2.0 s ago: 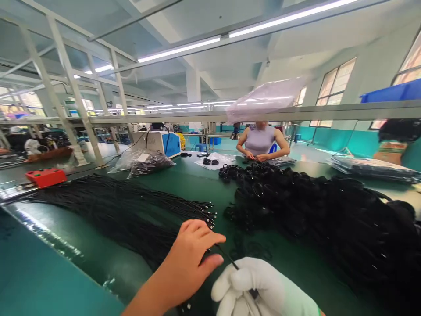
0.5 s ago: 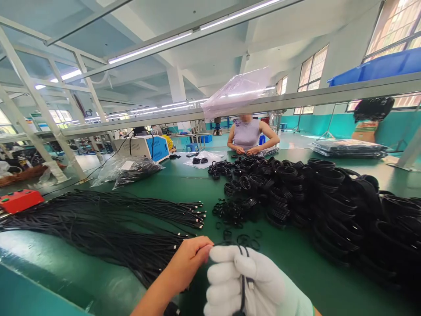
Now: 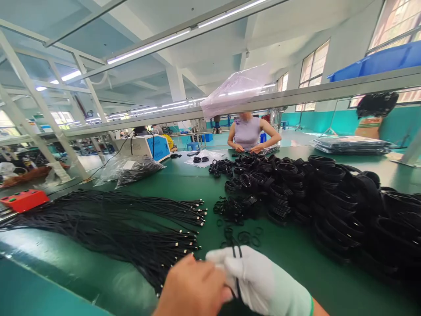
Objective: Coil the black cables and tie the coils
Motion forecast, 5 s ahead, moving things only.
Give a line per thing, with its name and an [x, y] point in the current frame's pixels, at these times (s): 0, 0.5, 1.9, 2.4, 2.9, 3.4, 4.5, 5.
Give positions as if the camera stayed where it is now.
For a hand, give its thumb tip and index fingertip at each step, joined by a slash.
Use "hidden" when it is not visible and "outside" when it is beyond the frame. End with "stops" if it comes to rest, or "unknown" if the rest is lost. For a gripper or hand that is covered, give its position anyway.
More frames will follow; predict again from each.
black cable: [237, 276] [242, 266] [227, 286] [243, 250] [232, 279] [230, 291] [236, 299] [231, 298]
left hand: [216, 276]/[205, 284] [196, 267]/[200, 276] [202, 264]/[199, 274] [205, 278]/[208, 291] [209, 287]/[203, 288] [210, 272]/[203, 279] [208, 311]/[227, 271] [207, 288]/[223, 292]
right hand: [219, 258]/[206, 263] [225, 250]/[215, 247] [211, 293]/[195, 285] [226, 233]/[217, 224] [207, 262]/[194, 262] unknown

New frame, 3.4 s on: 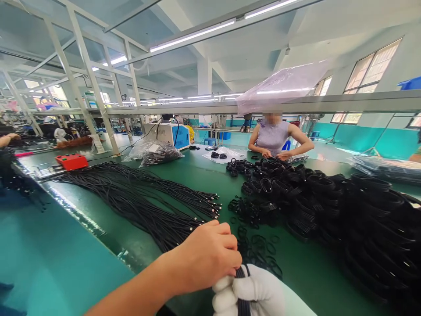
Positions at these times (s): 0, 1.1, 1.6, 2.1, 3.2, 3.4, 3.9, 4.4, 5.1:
black cable: [242, 290] [248, 300] [248, 297] [244, 286] [237, 278] [256, 258] [246, 272] [272, 245] [258, 250]
left hand: [223, 266]/[215, 270] [214, 301]/[241, 270] [223, 280]/[239, 288] [221, 266]/[236, 280] [210, 263]/[213, 263] [212, 247]/[212, 241] [223, 256]/[238, 248] [217, 253]/[225, 252] [231, 250]/[225, 254]

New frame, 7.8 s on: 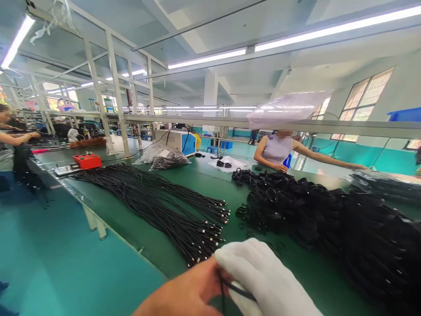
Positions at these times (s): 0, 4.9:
left hand: outside/[223, 274] [208, 312]/outside
right hand: [214, 293]/[205, 276] [232, 266]/[217, 255]

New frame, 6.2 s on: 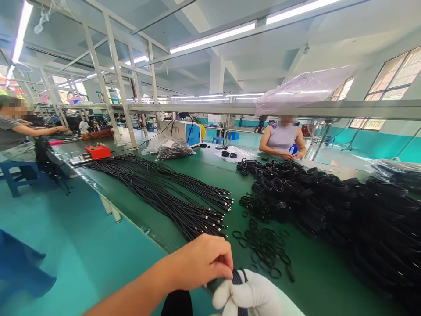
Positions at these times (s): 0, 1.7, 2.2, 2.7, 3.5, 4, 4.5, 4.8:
black cable: [240, 290] [249, 281] [249, 269] [250, 261] [244, 268] [246, 259] [248, 271] [251, 270]
left hand: [216, 272]/[219, 277] [233, 266]/[240, 276] [229, 253]/[239, 264] [220, 243]/[228, 246] [221, 250]/[230, 251] [224, 275]/[227, 272] [215, 253]/[230, 255] [222, 252]/[235, 248]
right hand: [218, 289]/[202, 296] [274, 263]/[247, 238] [230, 254]/[213, 246] [234, 258]/[215, 255] [222, 273]/[217, 276] [230, 243]/[220, 246] [228, 275]/[219, 272] [230, 265]/[220, 263]

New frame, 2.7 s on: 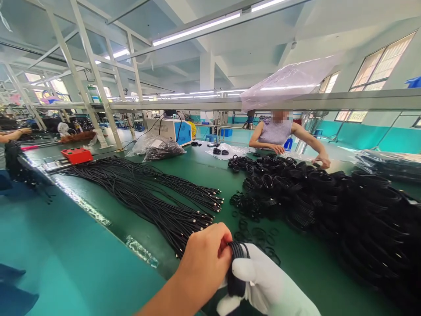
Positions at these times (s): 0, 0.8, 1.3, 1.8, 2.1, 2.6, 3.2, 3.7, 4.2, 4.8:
black cable: [237, 268] [232, 275] [234, 264] [236, 276] [239, 275] [267, 244] [258, 249] [257, 253] [238, 259] [267, 257]
small black elastic band: hidden hidden hidden hidden hidden [231, 247] [237, 242] [243, 274] [242, 282] [250, 271]
left hand: [207, 249]/[215, 252] [209, 256]/[218, 256] [213, 282]/[215, 279] [203, 259]/[219, 259] [211, 257]/[224, 251] [206, 237]/[210, 239] [226, 243]/[220, 252] [213, 280]/[222, 288] [227, 295]/[232, 251] [219, 263]/[223, 273]
right hand: [220, 267]/[200, 264] [207, 284]/[203, 287] [217, 249]/[207, 252] [215, 284]/[206, 280] [217, 272]/[207, 270] [252, 230]/[238, 226] [236, 238]/[229, 233] [235, 270]/[227, 255] [212, 276]/[212, 227] [242, 270]/[232, 245]

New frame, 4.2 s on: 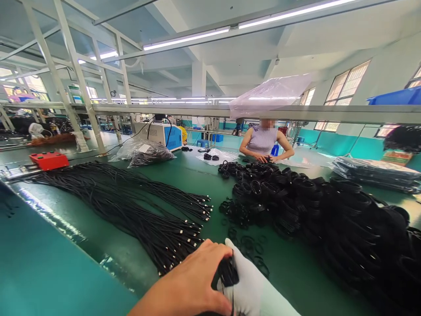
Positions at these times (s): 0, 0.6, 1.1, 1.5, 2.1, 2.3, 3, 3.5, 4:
black cable: [228, 271] [255, 269] [236, 273] [233, 280] [225, 267] [227, 262] [222, 270] [221, 271] [219, 277]
small black elastic band: [232, 297] [239, 285] hidden hidden hidden hidden hidden hidden hidden
left hand: [215, 314]/[221, 262] [208, 277]/[211, 288] [207, 259]/[230, 255] [205, 258]/[222, 258] [209, 252]/[214, 246] [206, 240]/[208, 243] [211, 274]/[205, 270] [209, 266]/[204, 273] [193, 258]/[210, 257]
right hand: [200, 292]/[201, 237] [230, 285]/[220, 256] [218, 271]/[202, 270] [220, 264]/[204, 269] [212, 249]/[198, 252] [209, 268]/[202, 246] [204, 295]/[196, 264] [202, 290]/[196, 262] [206, 290]/[193, 267]

